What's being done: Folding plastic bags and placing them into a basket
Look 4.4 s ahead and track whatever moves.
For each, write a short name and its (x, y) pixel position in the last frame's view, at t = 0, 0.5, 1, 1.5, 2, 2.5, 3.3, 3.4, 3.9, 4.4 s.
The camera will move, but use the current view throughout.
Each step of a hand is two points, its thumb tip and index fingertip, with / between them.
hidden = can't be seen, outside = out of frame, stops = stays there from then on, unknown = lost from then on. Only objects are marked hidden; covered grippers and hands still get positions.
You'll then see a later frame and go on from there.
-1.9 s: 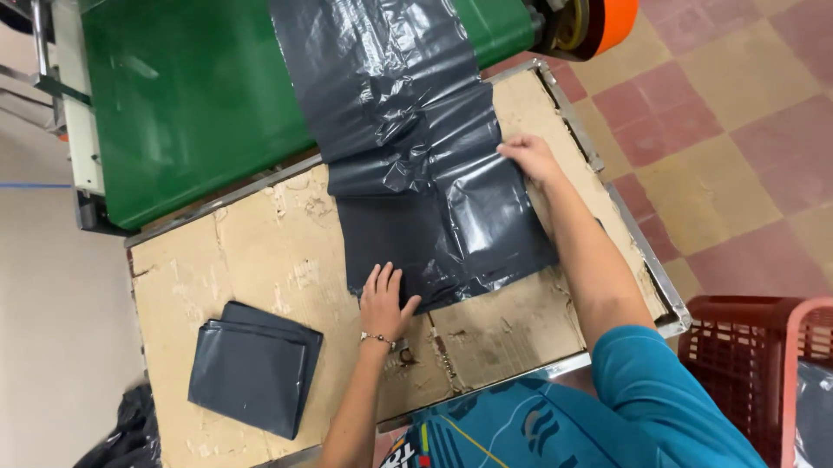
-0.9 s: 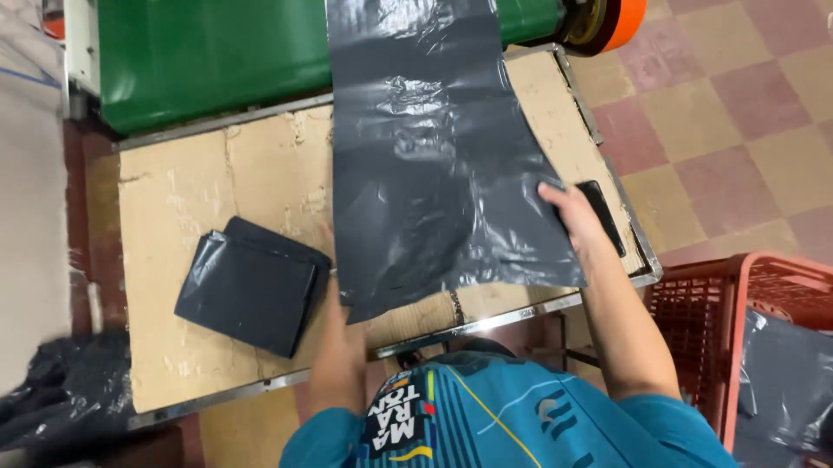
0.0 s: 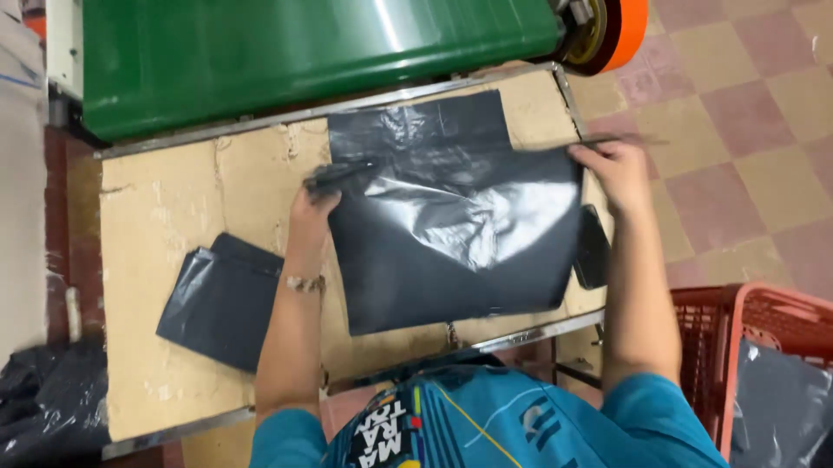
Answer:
dark gray plastic bag: (449, 221) (434, 205) (440, 198) (446, 211) (444, 264) (445, 262) (491, 278) (490, 275) (501, 268) (506, 272)
left hand: (323, 183)/(327, 181) (349, 190)/(335, 178) (453, 223)/(449, 211) (393, 193)/(418, 193) (346, 267)/(331, 249) (361, 311)/(367, 301) (473, 321)/(468, 318) (451, 249)/(452, 259) (460, 240)/(441, 246) (465, 245)/(450, 240)
right hand: (576, 157)/(590, 156) (499, 149)/(508, 141) (485, 136)/(514, 120) (502, 143)/(505, 131) (538, 299)/(524, 257) (537, 294)/(531, 280) (465, 363)/(457, 344) (506, 332)/(500, 336) (525, 295)/(522, 310) (524, 301)/(522, 305)

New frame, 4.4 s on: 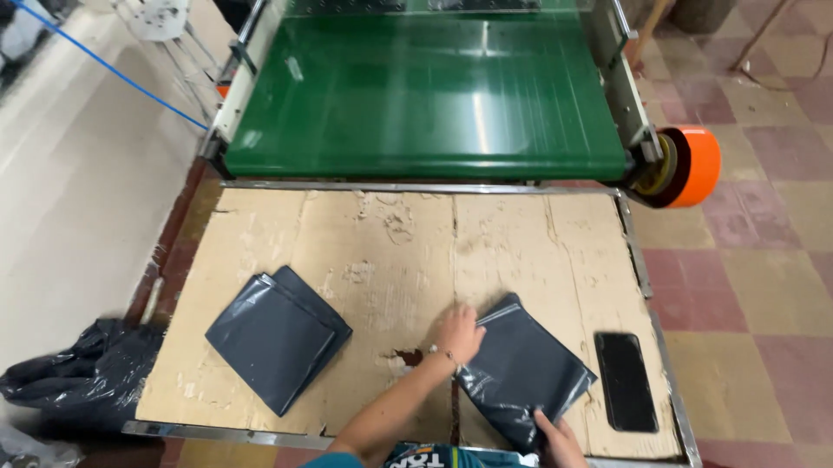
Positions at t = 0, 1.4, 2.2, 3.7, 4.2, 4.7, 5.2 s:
dark gray plastic bag: (523, 371) (367, 387) (283, 328) outside outside hidden hidden
left hand: (486, 331)/(473, 322) (266, 298)/(256, 288) (253, 313)/(237, 288) outside outside (380, 444)/(367, 454) (276, 324)/(270, 284)
right hand: (537, 409)/(536, 413) (420, 382)/(428, 365) (297, 365)/(307, 332) outside unknown

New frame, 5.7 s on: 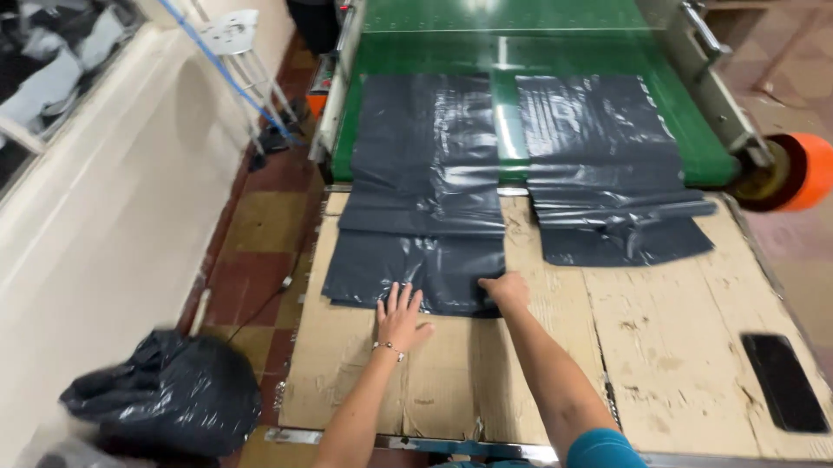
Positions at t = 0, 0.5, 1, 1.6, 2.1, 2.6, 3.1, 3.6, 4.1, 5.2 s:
dark gray plastic bag: (420, 195) (422, 192) (425, 192) (438, 263) (454, 402) (441, 299) (449, 299) (445, 292) (443, 344) (442, 346)
left hand: (432, 328)/(420, 292) (431, 328)/(420, 293) (432, 305)/(442, 301) (350, 366)/(343, 359) outside/(297, 448) (373, 262)/(352, 258) (377, 265)/(364, 244) (447, 286)/(449, 280) (350, 293)/(355, 287) (397, 417)/(390, 368)
right hand: (479, 282)/(508, 281) (463, 260)/(480, 258) (483, 257)/(486, 253) (524, 345)/(527, 323) (682, 451)/(659, 417) (508, 242)/(519, 243) (502, 250)/(527, 233) (498, 221)/(510, 211) (523, 366)/(530, 365) (464, 337)/(475, 304)

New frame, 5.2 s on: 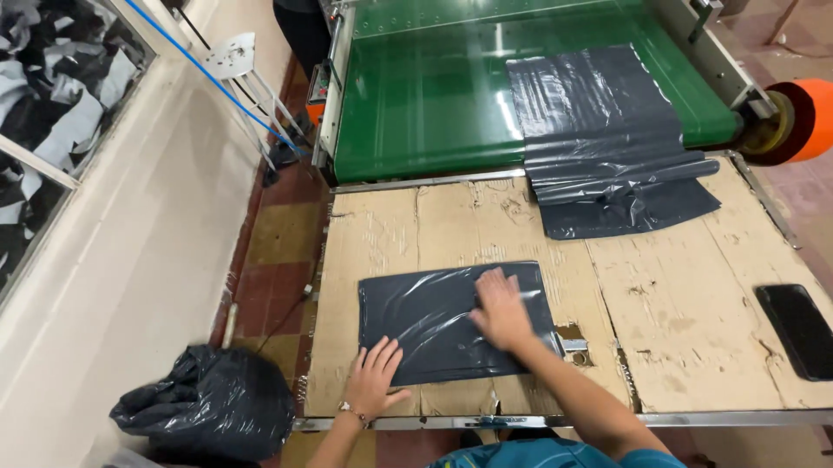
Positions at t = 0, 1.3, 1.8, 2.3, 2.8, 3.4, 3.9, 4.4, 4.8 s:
dark gray plastic bag: (449, 322) (441, 336) (423, 328) stops
dark gray plastic bag: (605, 143) (605, 143) (635, 139) (718, 122) (755, 225) (805, 253) (670, 234) (678, 218) (695, 262)
left hand: (413, 393)/(402, 348) (400, 298)/(389, 289) (529, 217)/(515, 214) (520, 206)/(520, 208) (563, 317)/(557, 293) (587, 259)/(597, 258) (536, 219)/(524, 223) (600, 247)/(597, 250) (495, 255)/(529, 267)
right hand: (470, 312)/(478, 279) (635, 316)/(631, 312) (682, 202)/(700, 190) (723, 203)/(723, 195) (760, 341)/(758, 319) outside (682, 209)/(703, 192) (651, 207)/(656, 196) (743, 308)/(743, 307)

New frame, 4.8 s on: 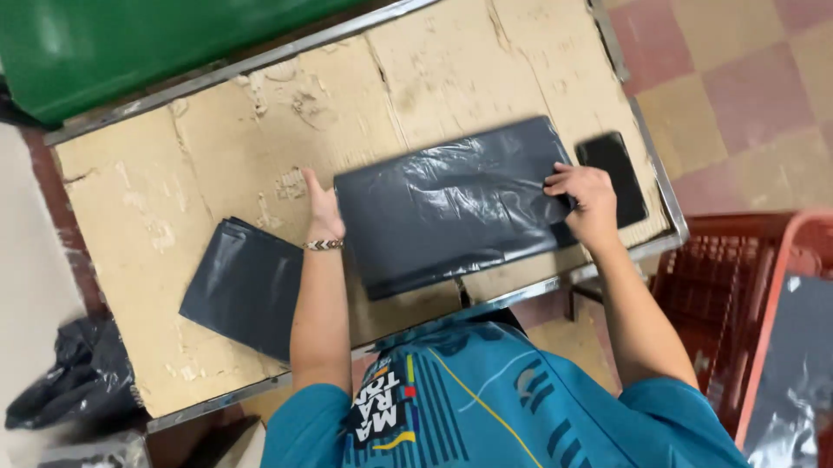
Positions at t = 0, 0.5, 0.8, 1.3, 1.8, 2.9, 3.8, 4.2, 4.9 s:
dark gray plastic bag: (456, 208) (457, 225) (457, 233) (491, 237) (527, 215) (312, 277) (184, 333) (200, 327) outside
left hand: (307, 174)/(356, 172) (380, 221)/(342, 200) (374, 241)/(356, 230) (478, 305)/(461, 299) (467, 192)/(446, 199) (226, 284)/(211, 281) (227, 299)/(187, 273) (217, 279)/(203, 262) (329, 399)/(336, 382)
right hand: (549, 192)/(547, 194) (554, 252)/(540, 225) (545, 261)/(539, 225) (463, 313)/(453, 287) (540, 257)/(528, 262) (387, 289)/(388, 269) (261, 375)/(231, 360) (267, 385)/(236, 364) (367, 381)/(368, 347)

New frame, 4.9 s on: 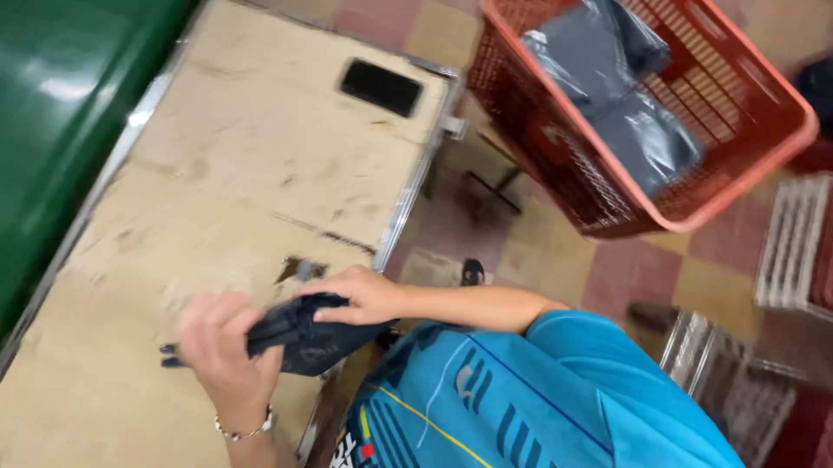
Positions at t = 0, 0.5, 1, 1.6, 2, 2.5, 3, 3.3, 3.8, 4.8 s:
dark gray plastic bag: (299, 334) (584, 59) (574, 61) (580, 60) (567, 70) (591, 64) hidden hidden hidden hidden
left hand: (260, 327)/(256, 312) (523, 62)/(524, 39) (516, 44)/(518, 41) (569, 121)/(539, 93) (559, 124)/(538, 98) (605, 114)/(588, 104) (424, 308)/(427, 306) (369, 348)/(369, 344) (282, 382)/(287, 390) (220, 364)/(227, 377)
right hand: (315, 318)/(294, 295) (624, 67)/(620, 66) (611, 77)/(612, 66) (563, 45)/outside (567, 48)/(576, 4) (587, 31)/(594, 1) unknown

